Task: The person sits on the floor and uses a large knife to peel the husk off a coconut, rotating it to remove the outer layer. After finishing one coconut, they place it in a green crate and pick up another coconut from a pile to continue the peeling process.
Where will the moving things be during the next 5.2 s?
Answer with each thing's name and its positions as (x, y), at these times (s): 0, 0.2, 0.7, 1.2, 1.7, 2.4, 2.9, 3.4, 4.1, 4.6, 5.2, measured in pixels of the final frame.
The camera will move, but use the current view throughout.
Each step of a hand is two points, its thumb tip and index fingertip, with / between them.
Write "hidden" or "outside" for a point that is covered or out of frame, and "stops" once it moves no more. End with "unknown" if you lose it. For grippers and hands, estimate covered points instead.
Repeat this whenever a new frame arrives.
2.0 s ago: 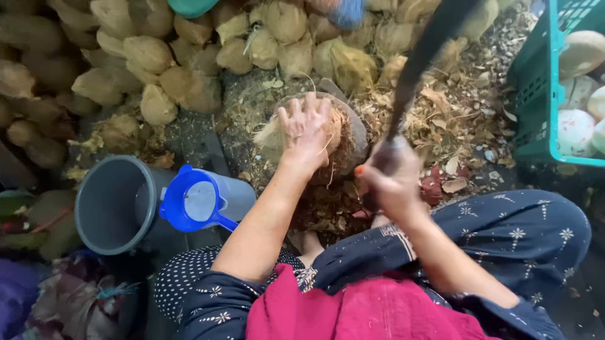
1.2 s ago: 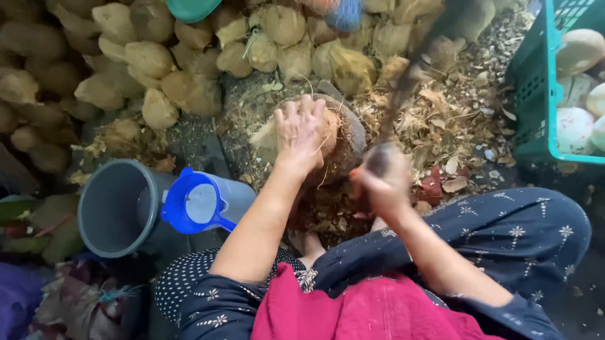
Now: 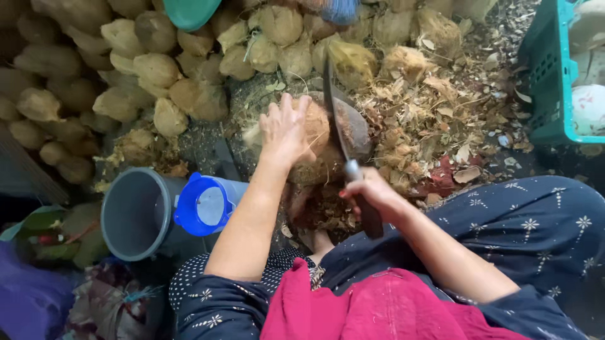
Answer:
brown coconut: (301, 128) (299, 128) (292, 143) (295, 143) (292, 134) (289, 132) (290, 130) (293, 134) (289, 139) (287, 140) (276, 134)
large curved knife: (341, 142) (358, 114) (378, 108) (401, 112) (350, 156) (353, 98) (378, 112) (341, 141) (349, 106) (353, 100) (333, 169)
left hand: (306, 161)/(306, 104) (303, 163)/(305, 106) (314, 148)/(296, 122) (314, 146)/(304, 125) (307, 137)/(280, 106) (311, 165)/(291, 107) (307, 156)/(288, 102) (308, 159)/(289, 106) (309, 162)/(281, 114) (305, 161)/(278, 114) (277, 120)/(254, 123)
right hand: (342, 197)/(347, 195) (350, 179)/(356, 172) (348, 179)/(361, 172) (346, 179)/(363, 173) (354, 208)/(359, 203) (337, 185)/(347, 184) (327, 191)/(343, 184) (317, 189)/(329, 189) (336, 184)/(347, 170) (332, 189)/(342, 180) (348, 207)/(353, 205)

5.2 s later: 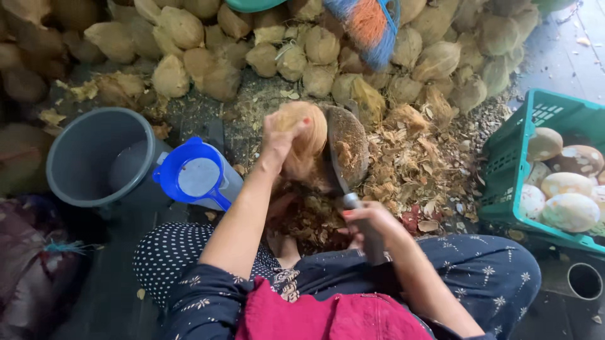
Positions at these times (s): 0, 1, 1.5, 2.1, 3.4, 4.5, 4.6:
brown coconut: (301, 130) (307, 137) (308, 142) (307, 143) (310, 147) (312, 157) (307, 157)
large curved knife: (340, 179) (367, 149) (361, 128) (434, 110) (394, 99) (364, 165) (340, 175)
left hand: (310, 118)/(283, 113) (321, 164)/(287, 117) (320, 172)/(291, 123) (319, 175)/(292, 127) (312, 174)/(304, 123) (314, 185)/(309, 134) (323, 188)/(309, 131)
right hand: (343, 217)/(346, 217) (356, 206)/(362, 197) (355, 191)/(359, 178) (356, 161)/(372, 161) (355, 172)/(367, 163) (345, 195)/(346, 189) (336, 220)/(340, 219)

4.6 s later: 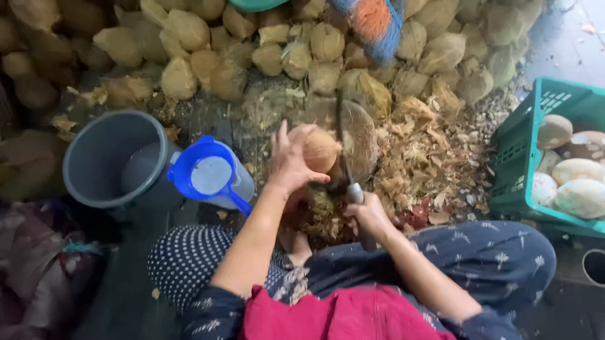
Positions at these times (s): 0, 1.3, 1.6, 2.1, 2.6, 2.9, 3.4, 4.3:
brown coconut: (315, 151) (316, 148) (312, 138) (318, 137) (318, 142) (315, 143) (320, 134) (320, 141)
large curved knife: (347, 168) (352, 163) (420, 126) (441, 105) (428, 119) (334, 152) (348, 156) (376, 119)
left hand: (331, 182)/(316, 126) (332, 156)/(300, 120) (327, 141)/(291, 116) (328, 170)/(310, 118) (314, 170)/(306, 119) (327, 174)/(306, 125) (330, 160)/(305, 114) (331, 166)/(313, 122)
right hand: (344, 212)/(349, 212) (348, 210)/(353, 204) (366, 177)/(373, 179) (380, 168)/(386, 166) (363, 179)/(371, 175) (340, 200)/(347, 188) (347, 198)/(348, 190) (348, 182)/(360, 181)

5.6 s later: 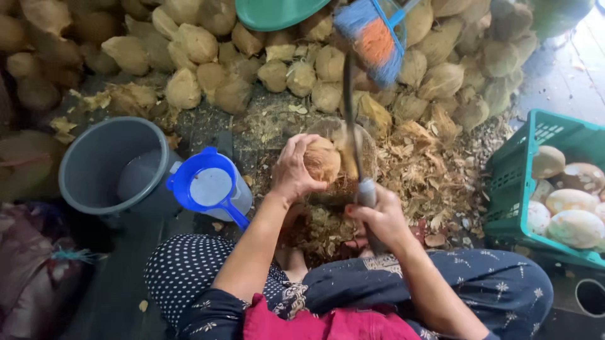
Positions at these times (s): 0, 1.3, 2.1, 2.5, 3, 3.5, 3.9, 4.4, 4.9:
brown coconut: (317, 161) (275, 156) (334, 160) (319, 155) (318, 158) (314, 159) (278, 151) (296, 154) (297, 165)
large curved knife: (357, 156) (346, 207) (364, 191) (365, 196) (344, 172) (338, 163) (338, 163) (338, 163) (357, 176)
fibrous piece of coconut husk: hidden (418, 134) (418, 134) (418, 134) (418, 134) (411, 131) (379, 97) (339, 151) hidden
left hand: (326, 185)/(317, 139) (293, 156)/(258, 143) (343, 193)/(324, 140) (333, 179)/(304, 133) (329, 186)/(303, 135) (330, 181)/(302, 134) (266, 149)/(267, 150) (314, 170)/(279, 133) (316, 163)/(273, 150)
right hand: (348, 211)/(355, 204) (355, 243)/(352, 236) (361, 236)/(361, 223) (367, 237)/(355, 221) (339, 205)/(352, 188) (410, 141)/(408, 122) (389, 118)/(392, 108) (337, 156)/(329, 128) (355, 214)/(352, 195)

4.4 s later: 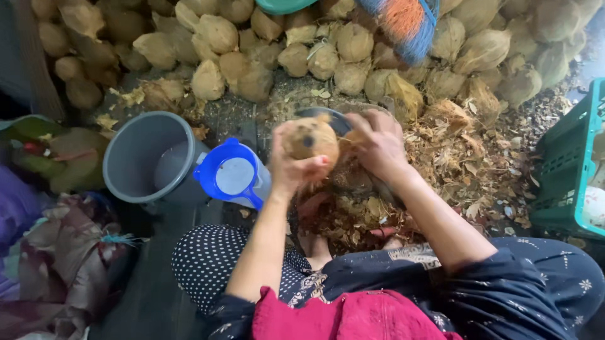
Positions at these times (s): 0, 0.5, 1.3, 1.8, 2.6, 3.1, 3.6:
brown coconut: (310, 144) (313, 155) (304, 143) (315, 142) (317, 149) (323, 154) (328, 151)
large curved knife: (357, 151) (378, 165) (365, 150) (367, 140) (346, 172) (348, 175) (363, 162)
left hand: (328, 162)/(292, 123) (332, 153)/(289, 140) (322, 156)/(287, 122) (334, 167)/(298, 122) (327, 182)/(306, 127) (327, 187)/(317, 132) (333, 179)/(323, 130)
right hand: (358, 144)/(347, 115) (374, 207)/(372, 185) (366, 197)/(365, 169) (359, 195)/(366, 184) (350, 212)/(351, 208) (352, 216)/(353, 209) (363, 206)/(372, 201)

